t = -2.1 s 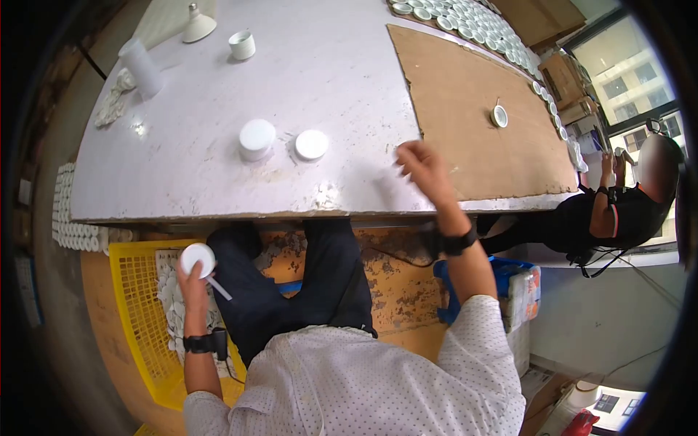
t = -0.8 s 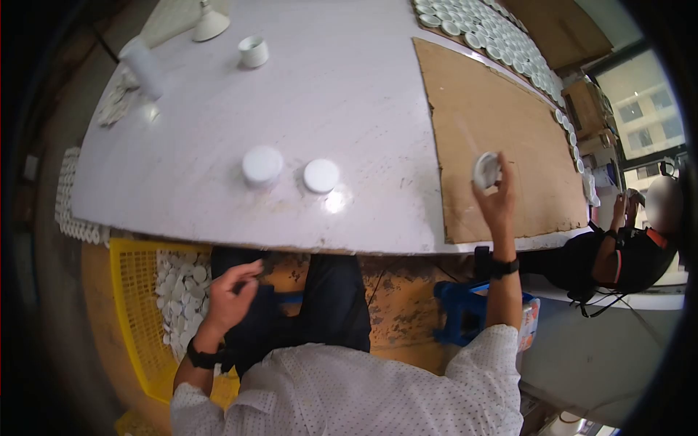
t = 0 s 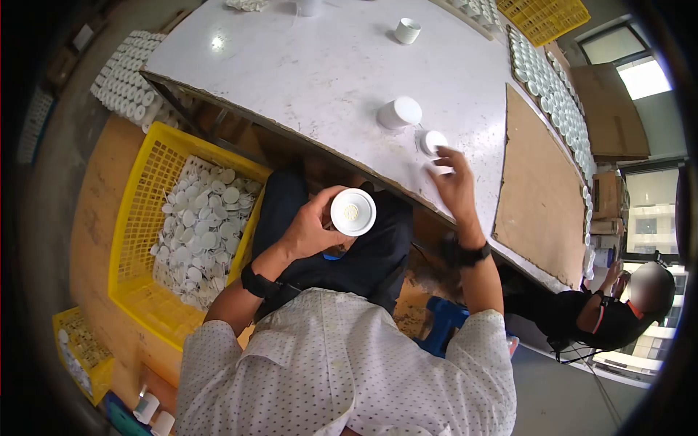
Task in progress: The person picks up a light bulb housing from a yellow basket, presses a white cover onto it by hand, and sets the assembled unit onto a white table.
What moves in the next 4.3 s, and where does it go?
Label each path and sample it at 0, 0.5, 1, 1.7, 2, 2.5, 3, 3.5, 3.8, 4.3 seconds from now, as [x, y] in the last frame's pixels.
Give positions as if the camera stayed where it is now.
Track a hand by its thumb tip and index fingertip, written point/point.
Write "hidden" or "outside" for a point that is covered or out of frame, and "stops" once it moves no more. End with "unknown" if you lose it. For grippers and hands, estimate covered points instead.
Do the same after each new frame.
white round lamp housing with wire: [353, 211] [348, 205] [362, 209] [373, 210] [370, 212] [371, 216] [376, 216] [387, 216] [392, 216] [337, 193]
white disc cover: [435, 142] [437, 143] [444, 162] [380, 202] [367, 207] [365, 211] [367, 212] [372, 214] [374, 216] [308, 197]
left hand: [353, 236]/[350, 190] [354, 229]/[344, 184] [361, 231]/[357, 186] [372, 227]/[366, 188] [371, 217]/[363, 190] [367, 218]/[362, 192] [370, 218]/[365, 193] [372, 211]/[372, 195] [374, 212]/[375, 198] [314, 199]/[309, 180]
right hand: [426, 173]/[437, 154] [443, 143]/[449, 154] [453, 165]/[447, 168] [399, 217]/[393, 200] [385, 228]/[376, 208] [382, 209]/[385, 207] [379, 207]/[385, 211] [383, 209]/[390, 212] [385, 211]/[392, 214] [506, 178]/[505, 175]

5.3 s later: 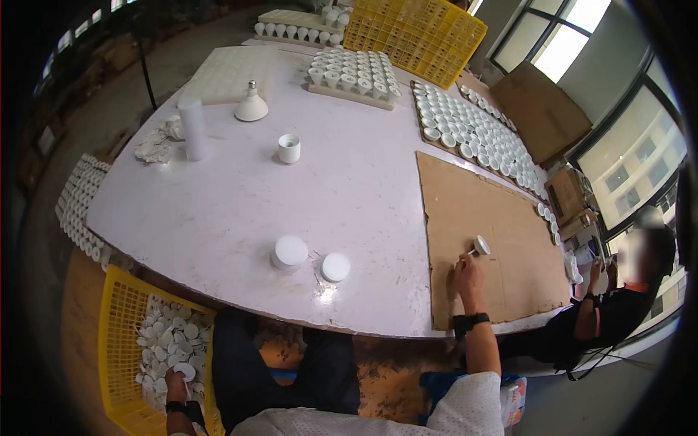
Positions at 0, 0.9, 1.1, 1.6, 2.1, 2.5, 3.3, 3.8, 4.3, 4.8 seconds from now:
white round lamp housing with wire: [481, 245] [403, 299] [373, 310] [295, 343] [260, 349] [260, 351] [274, 350] [274, 351] [258, 339] [173, 352]
white disc cover: [335, 266] [335, 266] [335, 266] [335, 266] [334, 265] [341, 269] [277, 346] [275, 348] [256, 336] [170, 352]
left hand: [181, 374]/[181, 366] [184, 363]/[180, 358] [230, 356]/[229, 343] [307, 358]/[295, 329] [277, 362]/[262, 334] [276, 365]/[262, 337] [285, 355]/[280, 330] [278, 349]/[277, 330] [263, 345]/[253, 321] [166, 349]/[164, 341]
right hand: [461, 263]/[461, 261] [391, 346]/[391, 346] [367, 362]/[366, 362] [309, 396]/[308, 395] [342, 264]/[356, 266] [357, 264]/[355, 270] [302, 361]/[285, 348] [293, 363]/[283, 351] [339, 344]/[336, 331] [493, 255]/[490, 248]

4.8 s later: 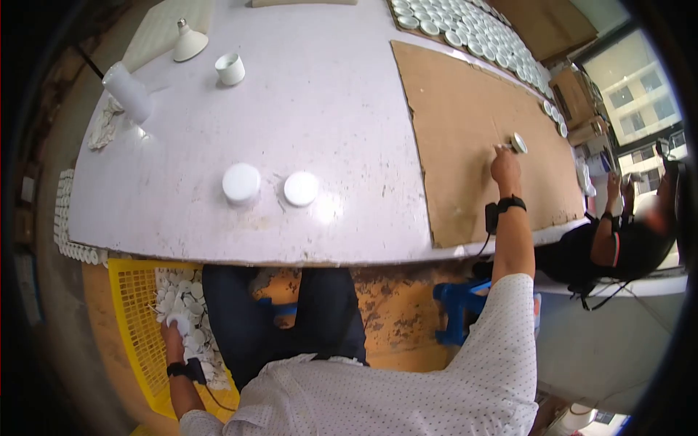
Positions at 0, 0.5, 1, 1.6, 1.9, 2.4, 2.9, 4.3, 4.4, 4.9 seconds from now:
white round lamp housing with wire: [517, 143] [511, 144] [445, 154] [364, 250] [281, 277] [222, 308] [221, 321] [229, 329] [229, 328] [219, 317]
white disc cover: [301, 187] [301, 187] [301, 187] [301, 187] [301, 187] [301, 187] [303, 187] [249, 303] [248, 303] [233, 299]
left hand: [172, 321]/[169, 314] [187, 338]/[184, 335] [182, 342]/[178, 338] [181, 335]/[176, 330] [250, 311]/[243, 283] [258, 304]/[237, 279] [256, 318]/[239, 293] [251, 305]/[248, 281] [250, 307]/[246, 282] [228, 299]/[224, 281]
right hand: [499, 156]/[495, 147] [486, 145]/[485, 144] [445, 199]/[446, 193] [371, 286]/[366, 284] [316, 318]/[311, 317] [302, 261]/[314, 246] [314, 181]/[327, 184] [271, 319]/[255, 309] stops

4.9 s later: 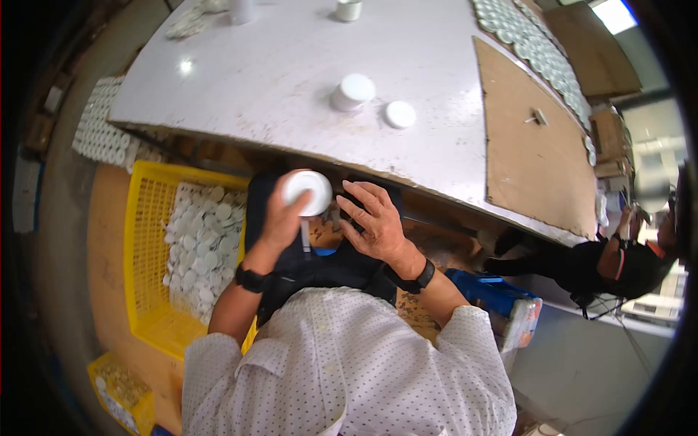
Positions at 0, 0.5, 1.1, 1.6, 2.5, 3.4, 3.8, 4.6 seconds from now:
white round lamp housing with wire: [308, 193] [190, 232] hidden hidden hidden hidden hidden hidden
white round lamp housing with wire: [539, 117] [539, 117] [539, 111] [533, 111] [437, 160] [307, 206] [301, 207] [287, 211]
white disc cover: [308, 193] [190, 232] hidden hidden hidden hidden hidden hidden
stack of white disc covers: [353, 93] [353, 93] [353, 93] [353, 93] [353, 93] [353, 93] [351, 90] [399, 102]
left hand: [304, 191]/[303, 174] [190, 236]/[185, 226] [175, 258]/[174, 261] [188, 258]/[187, 253] [278, 207]/[279, 195] [327, 222]/[313, 195] [323, 223]/[308, 195] [313, 223]/[299, 200]
right hand: [351, 217]/[347, 197] [493, 131]/[492, 132] [525, 124]/[530, 134] [522, 134]/[524, 142] [420, 220]/[418, 218] [401, 115]/[421, 111] [346, 103]/[359, 64] [398, 109]/[403, 80]

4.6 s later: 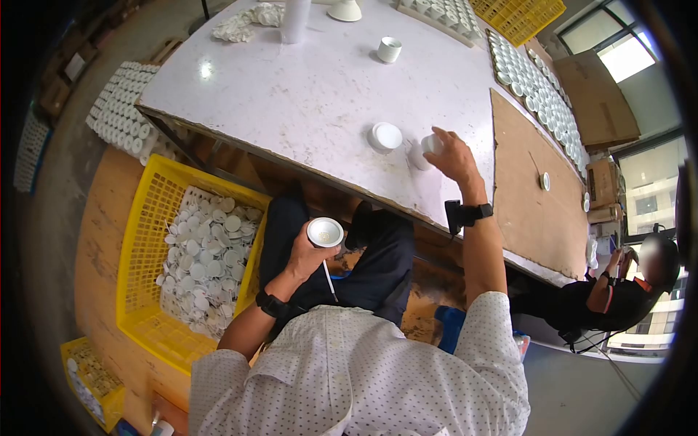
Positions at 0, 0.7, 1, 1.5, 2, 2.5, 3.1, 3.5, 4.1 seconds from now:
white round lamp housing with wire: [324, 232] [334, 232] [332, 232] [360, 224] [367, 226] [364, 240] [374, 255] [372, 256] [364, 246]
white disc cover: hidden [429, 151] [437, 151] [447, 179] [430, 203] [414, 234] [376, 254] [372, 255] [364, 246]
left hand: [339, 247]/[327, 224] [347, 248]/[336, 223] [345, 248]/[334, 224] [371, 245]/[363, 215] [374, 244]/[369, 214] [372, 257]/[365, 226] [378, 277]/[378, 237] [373, 267]/[375, 238] [366, 239]/[368, 228]
right hand: [427, 154]/[434, 128] [435, 147]/[440, 158] [448, 146]/[448, 154] [451, 186]/[453, 184] [437, 204]/[433, 205] [420, 233]/[418, 239] [380, 254]/[388, 249] [374, 255]/[385, 252] [400, 245]/[402, 241]

